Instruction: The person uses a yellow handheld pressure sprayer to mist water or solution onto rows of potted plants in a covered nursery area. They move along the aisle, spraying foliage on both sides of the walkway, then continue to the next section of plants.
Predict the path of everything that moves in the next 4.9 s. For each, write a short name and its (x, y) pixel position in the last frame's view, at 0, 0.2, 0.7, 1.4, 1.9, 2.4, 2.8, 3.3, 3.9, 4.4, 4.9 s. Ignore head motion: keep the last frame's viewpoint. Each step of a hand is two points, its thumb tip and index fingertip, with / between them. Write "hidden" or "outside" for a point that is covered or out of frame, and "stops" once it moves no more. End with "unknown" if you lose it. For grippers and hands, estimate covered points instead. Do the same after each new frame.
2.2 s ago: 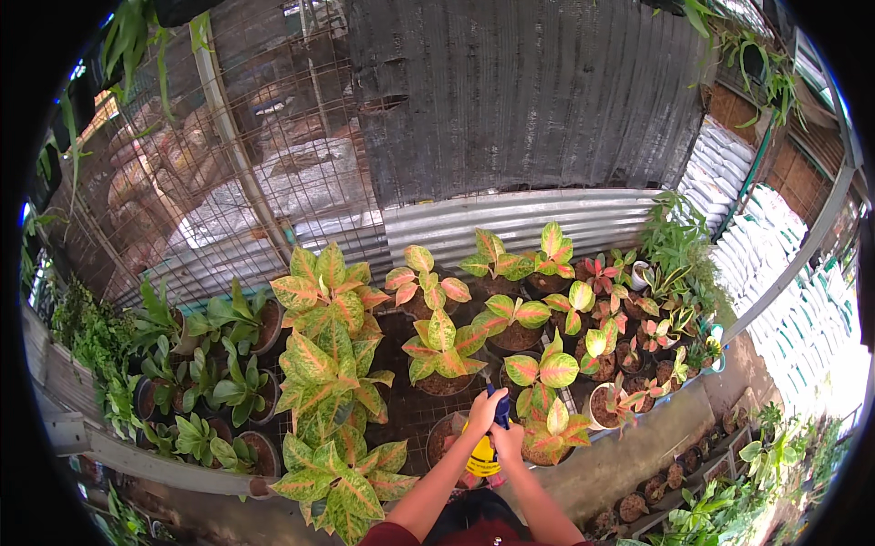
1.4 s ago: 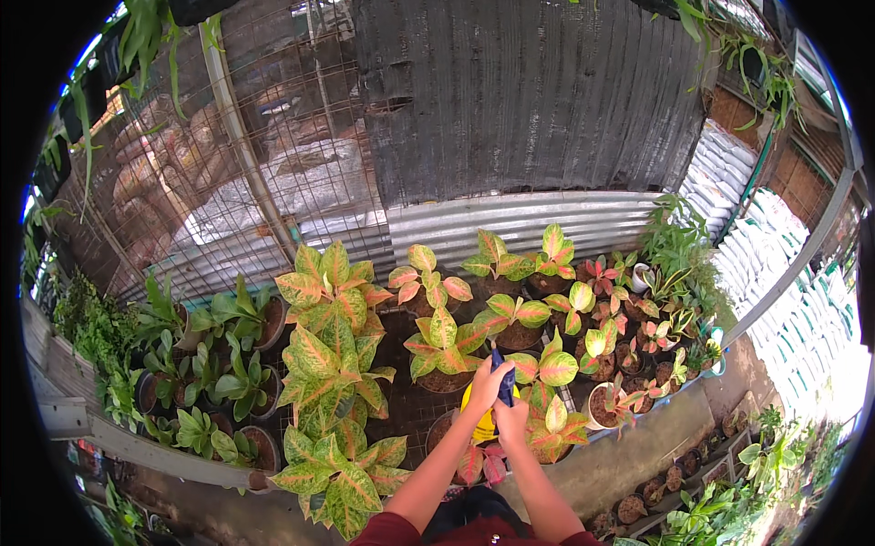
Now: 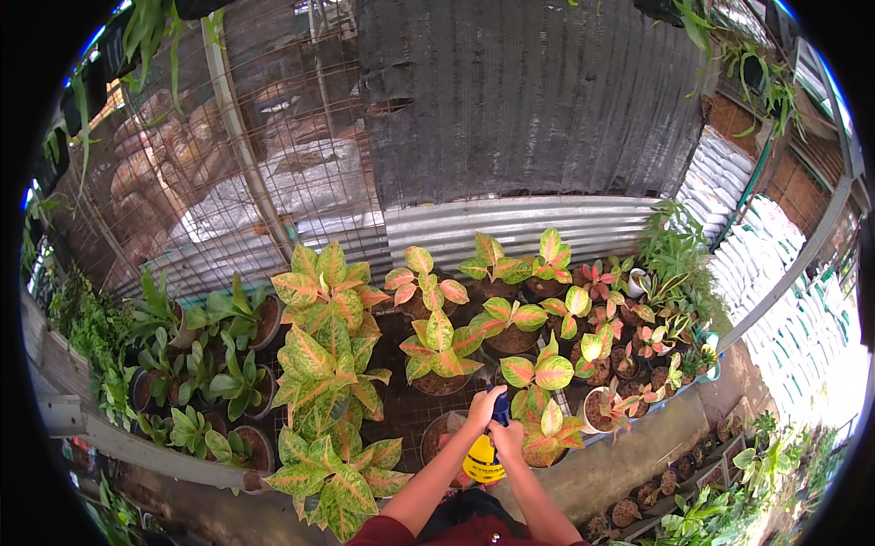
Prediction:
yellow pressure sprayer with blue pump top: (488, 445) (493, 407) (491, 420) (493, 372) (479, 441) (495, 392) (500, 406) (500, 419) (499, 373) (490, 436) (499, 369)
left hand: (503, 385)/(504, 397) (511, 361)/(511, 366) (501, 368)/(502, 375) (501, 335)/(501, 339) (488, 383)/(489, 394) (527, 348)/(508, 346) (538, 310)/(531, 323) (525, 363)/(529, 364) (522, 344)/(516, 343) (503, 382)/(503, 392) (521, 338)/(518, 339)
right hand: (489, 421)/(490, 429) (494, 398)/(495, 405) (488, 405)/(489, 412) (489, 378)/(490, 386) (478, 418)/(481, 426) (494, 380)/(496, 385) (497, 396)/(501, 402) (505, 412)/(509, 415) (505, 384)/(507, 390) (493, 417)/(497, 424) (505, 376)/(508, 385)

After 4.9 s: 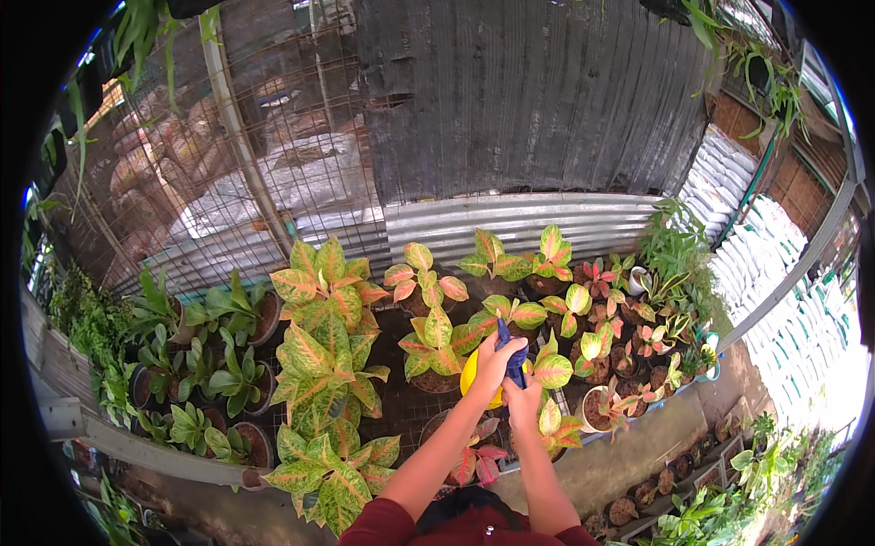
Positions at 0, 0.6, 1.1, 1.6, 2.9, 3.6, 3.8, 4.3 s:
yellow pressure sprayer with blue pump top: (498, 371) (491, 443) (509, 353) (471, 438) outside outside outside outside
left hand: (520, 341)/(517, 342) (503, 385)/(504, 395) (529, 324)/(528, 324) (491, 391)/(491, 400) outside outside outside/(414, 531) outside
right hand: (504, 379)/(507, 388) (493, 419)/(495, 425) (511, 362)/(515, 369) (476, 425)/(478, 431) outside outside outside outside

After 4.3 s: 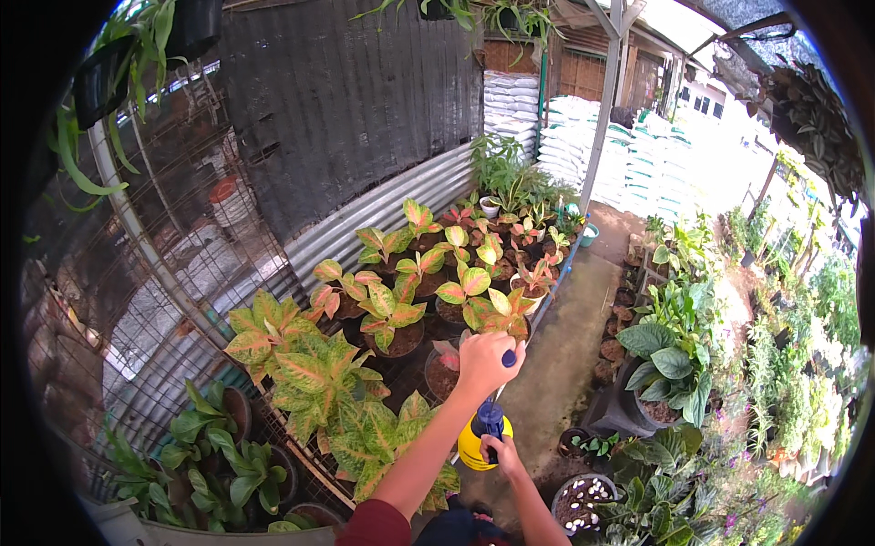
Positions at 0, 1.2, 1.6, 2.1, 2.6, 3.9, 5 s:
yellow pressure sprayer with blue pump top: (485, 433) (481, 390) (477, 416) (477, 411) (478, 394) (497, 377) (507, 386)
left hand: (519, 342)/(503, 355) (503, 338)/(498, 349) (499, 330)/(492, 339) (485, 363)/(486, 368) (496, 312)/(499, 331) (516, 312)/(517, 333) (530, 346)/(533, 354)
right hand: (485, 435)/(488, 449) (485, 388)/(487, 402) (475, 420)/(480, 433) (473, 408)/(478, 421) (475, 408)/(479, 416) (491, 393)/(494, 405) (507, 406)/(509, 413)

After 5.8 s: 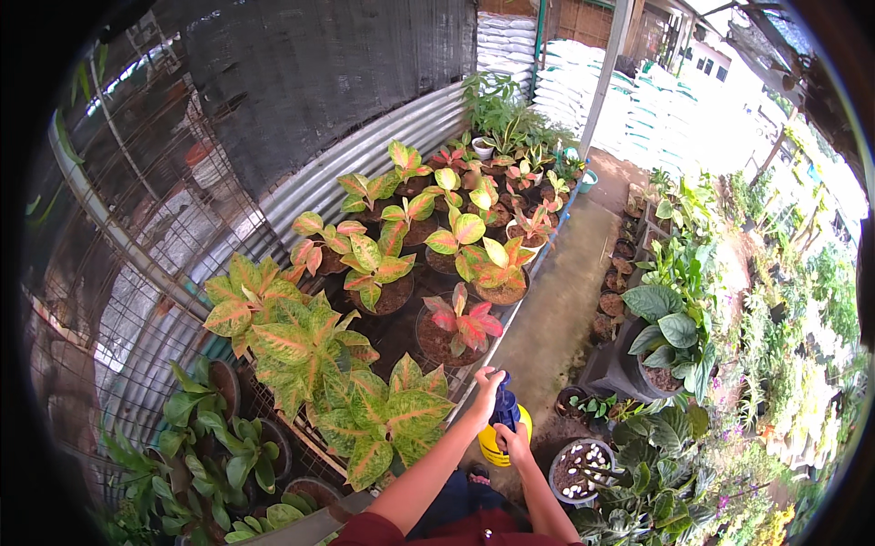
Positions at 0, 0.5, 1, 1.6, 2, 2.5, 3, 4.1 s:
yellow pressure sprayer with blue pump top: (505, 425) (503, 381) (494, 414) (353, 348) (310, 399) (295, 380) (337, 378) (330, 360)
left hand: (501, 371)/(494, 367) (486, 347)/(464, 342) (492, 371)/(495, 376) (327, 301)/(335, 299) (271, 356)/(284, 359) (256, 333)/(269, 341) (298, 329)/(311, 335) (297, 355)/(312, 351)
right hand: (497, 423)/(502, 436) (488, 398)/(494, 408) (490, 415)/(496, 425) (360, 357)/(377, 372) (304, 397)/(323, 407) (290, 381)/(311, 394) (330, 371)/(346, 379) (293, 347)/(306, 358)

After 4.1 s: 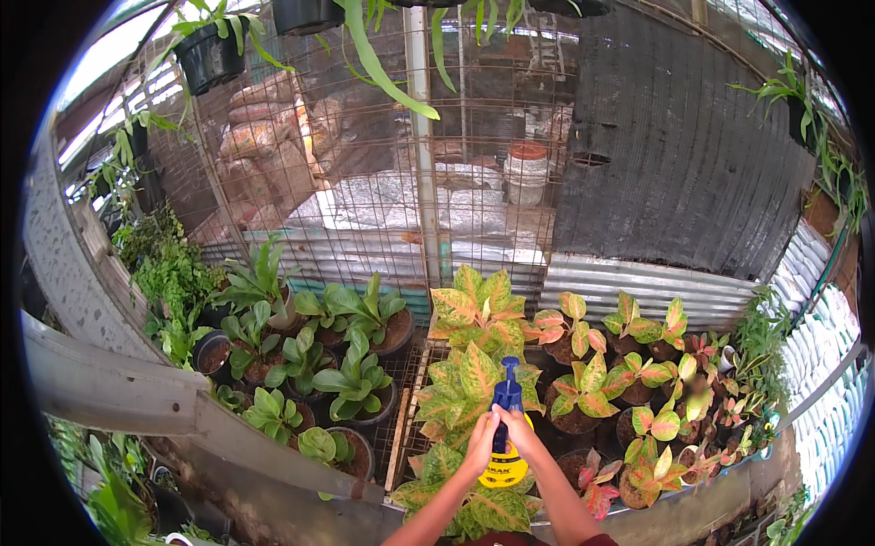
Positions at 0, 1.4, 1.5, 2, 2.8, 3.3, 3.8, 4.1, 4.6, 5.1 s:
yellow pressure sprayer with blue pump top: (505, 437) (458, 408) (451, 413) (444, 436) (446, 414) (438, 440) (418, 409) (422, 456) (415, 481) (424, 540)
left hand: (489, 411)/(499, 415) (450, 399)/(461, 419) (447, 407)/(456, 428) (431, 424)/(451, 442) (452, 420)/(450, 437) (444, 434)/(443, 449) (435, 423)/(428, 436) (432, 456)/(425, 468) (425, 487)/(415, 498) (427, 535)/outside
right hand: (492, 402)/(491, 417) (445, 291)/(445, 311) (446, 301)/(445, 321) (446, 376)/(443, 392) (441, 345)/(436, 355) (436, 388)/(432, 397) (400, 330)/(399, 345) (425, 392)/(420, 401) (419, 436)/(415, 444) (416, 486)/(405, 490)

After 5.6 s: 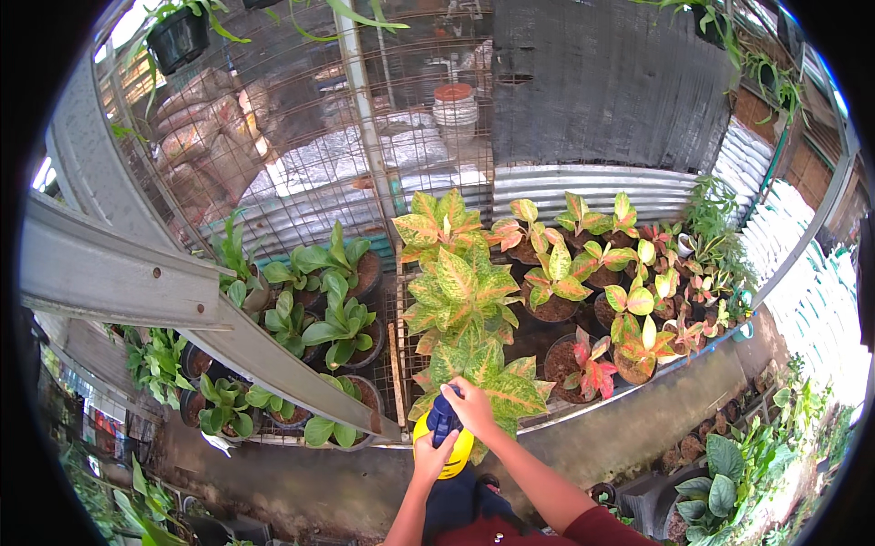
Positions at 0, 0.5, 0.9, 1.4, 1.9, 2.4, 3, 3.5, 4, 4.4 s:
yellow pressure sprayer with blue pump top: (443, 434) (414, 382) (382, 394) (394, 450) (371, 424) (374, 406) (371, 426) (356, 430) (368, 447) (380, 437)
left hand: (457, 433)/(451, 447) (429, 394)/(424, 406) (404, 404)/(405, 406) (407, 445)/(399, 457) (380, 419)/(380, 435) (367, 414)/(382, 418) (368, 436)/(387, 436) (341, 448)/(379, 443) (365, 469)/(389, 441) (350, 422)/(366, 393)
right hand: (444, 386)/(449, 389) (430, 282)/(417, 299) (411, 313)/(398, 332) (413, 361)/(407, 369) (398, 385)/(406, 387) (369, 396)/(373, 406) (364, 417)/(367, 418) (351, 423)/(357, 425) (367, 436)/(372, 435) (376, 429)/(383, 438)

